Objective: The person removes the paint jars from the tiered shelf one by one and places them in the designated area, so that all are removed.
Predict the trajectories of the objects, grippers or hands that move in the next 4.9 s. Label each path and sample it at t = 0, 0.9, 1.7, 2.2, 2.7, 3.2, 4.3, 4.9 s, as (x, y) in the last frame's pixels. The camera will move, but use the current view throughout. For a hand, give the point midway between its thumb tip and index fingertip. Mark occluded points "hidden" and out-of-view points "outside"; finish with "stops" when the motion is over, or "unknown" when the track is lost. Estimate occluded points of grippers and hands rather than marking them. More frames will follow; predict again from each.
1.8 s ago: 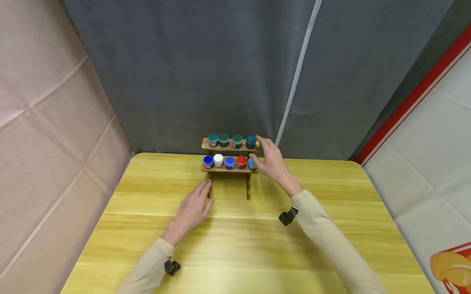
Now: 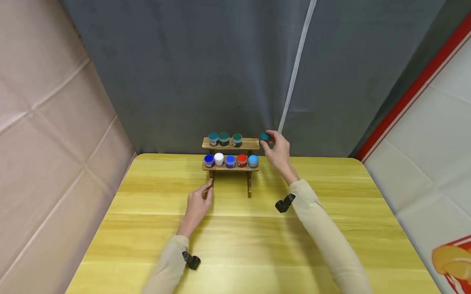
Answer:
dark teal paint jar: (264, 138) (274, 151) (275, 165) (275, 170) (273, 172) (273, 172) (273, 172) hidden
right hand: (264, 136) (273, 151) (275, 165) (276, 169) (277, 160) (273, 144) (253, 132) (241, 135)

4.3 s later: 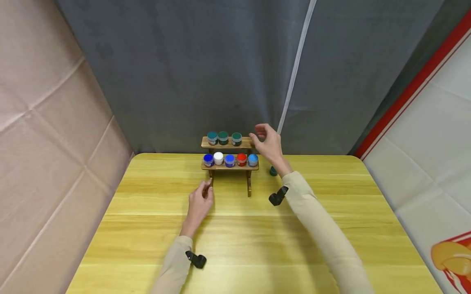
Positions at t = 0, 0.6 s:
right hand: (253, 131) (241, 133)

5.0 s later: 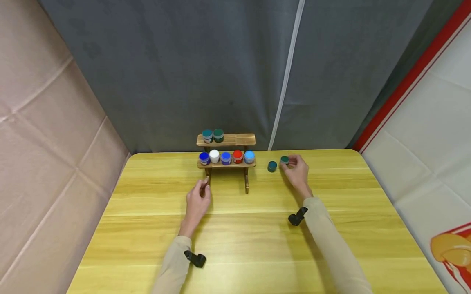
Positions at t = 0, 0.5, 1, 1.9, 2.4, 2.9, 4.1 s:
right hand: (286, 160) (285, 165) (285, 166) (288, 154) (284, 141) (270, 134) (231, 131)

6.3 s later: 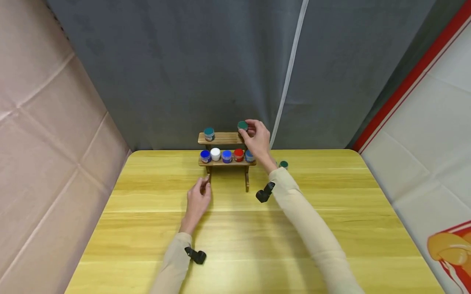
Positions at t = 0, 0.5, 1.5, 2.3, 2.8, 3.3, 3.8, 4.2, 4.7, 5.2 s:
green paint jar: (243, 127) (254, 128) (271, 134) (283, 144) (290, 150) (294, 157) (295, 162) (294, 164) stops
right hand: (242, 125) (254, 125) (272, 132) (284, 143) (293, 149) (296, 156) (297, 161) (296, 163) (298, 154) (293, 144)

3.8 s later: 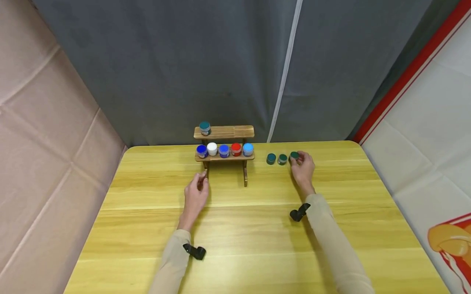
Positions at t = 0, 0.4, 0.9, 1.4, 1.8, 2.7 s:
right hand: (296, 155) (295, 157) (297, 148) (292, 137) (283, 128) (261, 116)

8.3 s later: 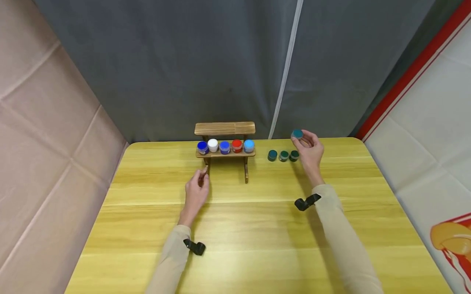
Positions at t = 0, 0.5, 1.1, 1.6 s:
teal paint jar: (297, 136) (310, 143) (309, 153) (305, 155)
right hand: (298, 135) (311, 143) (310, 153) (307, 155)

